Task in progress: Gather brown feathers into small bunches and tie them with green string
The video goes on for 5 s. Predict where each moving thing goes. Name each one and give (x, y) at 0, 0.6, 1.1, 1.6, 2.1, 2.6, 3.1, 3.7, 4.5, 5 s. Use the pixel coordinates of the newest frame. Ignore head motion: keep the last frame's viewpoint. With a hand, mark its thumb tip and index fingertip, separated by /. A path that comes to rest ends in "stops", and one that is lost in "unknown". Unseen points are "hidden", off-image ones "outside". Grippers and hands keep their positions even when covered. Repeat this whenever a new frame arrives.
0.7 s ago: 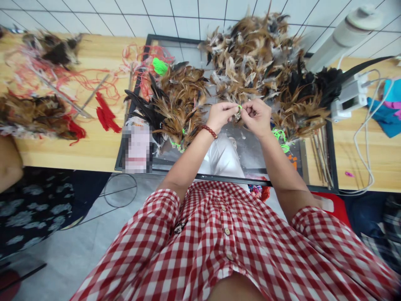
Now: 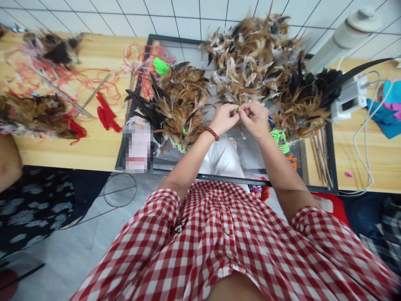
brown feather bunch tied with green string: (237, 97) (236, 96) (237, 96) (237, 97) (237, 96) (237, 96) (238, 95) (218, 105) (187, 126) hidden
left hand: (236, 113)/(238, 116) (236, 103)/(239, 108) (240, 103)/(240, 110) (237, 109)/(235, 107) (233, 112)/(237, 112) (233, 109)/(236, 109) (238, 98)/(235, 99) (222, 119)/(222, 121) (190, 135)/(189, 137) (211, 115)/(215, 106)
right hand: (238, 109)/(238, 113) (237, 112)/(233, 106) (239, 108)/(240, 110) (246, 107)/(246, 110) (239, 107)/(236, 109) (238, 109)/(237, 112) (244, 105)/(240, 105) (240, 120)/(237, 106) (233, 131)/(228, 132) (218, 122)/(210, 114)

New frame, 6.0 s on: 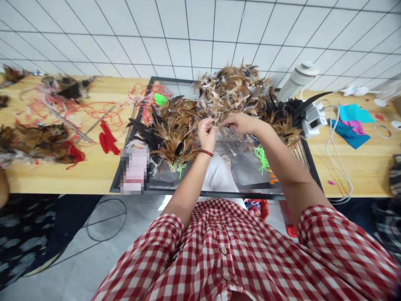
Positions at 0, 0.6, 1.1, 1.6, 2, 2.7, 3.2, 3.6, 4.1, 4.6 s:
small bunch of loose brown feathers: (217, 120) (219, 122) (221, 122) (220, 125) (219, 125) (224, 126) (224, 128) (219, 123) (218, 123) (221, 125)
left hand: (214, 127)/(213, 121) (217, 128)/(216, 124) (220, 129)/(222, 126) (224, 138)/(225, 130) (222, 134)/(226, 136) (228, 134)/(227, 135) (232, 136)/(230, 138) (220, 127)/(219, 129) (218, 127)/(218, 128) (226, 130)/(223, 132)
right hand: (232, 128)/(221, 127) (252, 151)/(253, 148) (232, 123)/(238, 126) (237, 125)/(240, 130) (238, 124)/(242, 131) (229, 128)/(233, 134) (228, 129)/(228, 133) (239, 123)/(239, 124) (237, 123)/(238, 127) (233, 126)/(236, 129)

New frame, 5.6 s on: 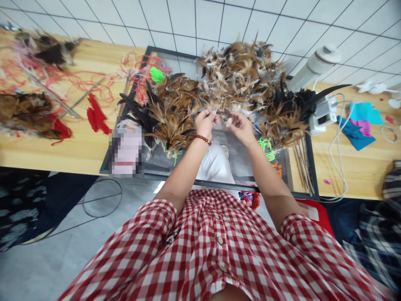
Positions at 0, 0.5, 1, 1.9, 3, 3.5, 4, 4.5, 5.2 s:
small bunch of loose brown feathers: (213, 105) (221, 110) (224, 114) (226, 115) (218, 107) (224, 112) (219, 107) (221, 110) (209, 102)
left hand: (216, 112)/(214, 114) (225, 117)/(222, 119) (228, 121)/(226, 124) (233, 123)/(233, 128) (220, 113)/(221, 115) (230, 119)/(227, 122) (222, 115)/(224, 116) (224, 117)/(225, 117) (211, 106)/(212, 108)
right hand: (225, 124)/(228, 114) (233, 117)/(232, 118) (229, 120)/(228, 121) (230, 119)/(227, 118) (229, 120)/(233, 123) (231, 117)/(232, 125) (227, 118)/(227, 116) (235, 112)/(237, 121) (225, 121)/(227, 121)

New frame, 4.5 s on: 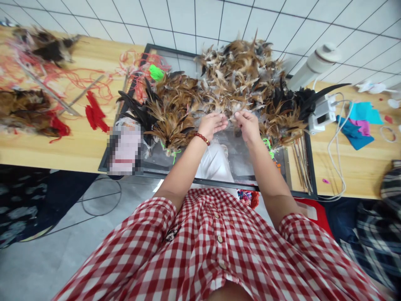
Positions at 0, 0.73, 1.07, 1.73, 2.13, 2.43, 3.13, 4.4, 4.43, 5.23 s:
small bunch of loose brown feathers: (221, 108) (208, 100) (212, 101) (224, 110) (214, 102) (211, 100) (220, 105) (232, 112) (232, 112) (221, 106)
left hand: (223, 115)/(224, 116) (211, 104)/(212, 106) (217, 106)/(216, 109) unknown
right hand: (235, 111)/(236, 120) (224, 119)/(227, 120) (232, 118)/(229, 120) (231, 118)/(227, 119) (232, 129)/(221, 126) (242, 121)/(234, 119) (241, 112)/(242, 114) (236, 117)/(236, 122) (235, 117)/(236, 121) (235, 116)/(240, 102)

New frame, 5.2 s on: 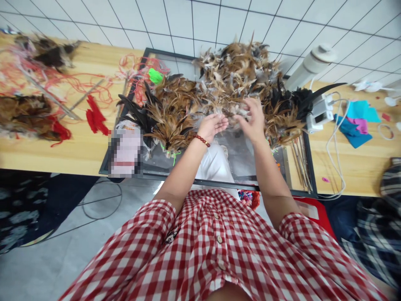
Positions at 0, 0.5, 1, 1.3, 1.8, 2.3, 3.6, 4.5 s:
left hand: (223, 116)/(224, 117) (218, 111)/(219, 113) (228, 117)/(226, 122) (224, 115)/(225, 119) (224, 113)/(226, 114) (223, 116)/(224, 117) (232, 121)/(230, 124) (223, 112)/(222, 114)
right hand: (234, 117)/(239, 104) (231, 119)/(232, 122) (237, 115)/(232, 115) (239, 114)/(233, 117) (222, 127)/(226, 117) (227, 118)/(231, 119) (227, 122)/(228, 116) (242, 116)/(240, 115)

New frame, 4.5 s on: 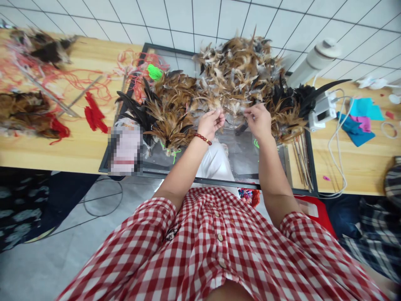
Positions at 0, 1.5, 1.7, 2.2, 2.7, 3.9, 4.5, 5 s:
small bunch of loose brown feathers: (216, 103) (226, 108) (223, 106) (214, 99) (224, 107) (210, 98) (214, 100) (222, 106)
left hand: (223, 109)/(222, 111) (233, 119)/(231, 123) (229, 115)/(229, 118) (219, 109)/(221, 111) (228, 118)/(229, 123) (217, 105)/(216, 111) (222, 109)/(222, 112) (231, 115)/(228, 118)
right hand: (243, 113)/(241, 112) (229, 114)/(235, 111) (241, 107)/(244, 104) (235, 131)/(229, 127) (232, 120)/(229, 122) (269, 153)/(275, 147) (243, 109)/(244, 113) (232, 110)/(235, 115)

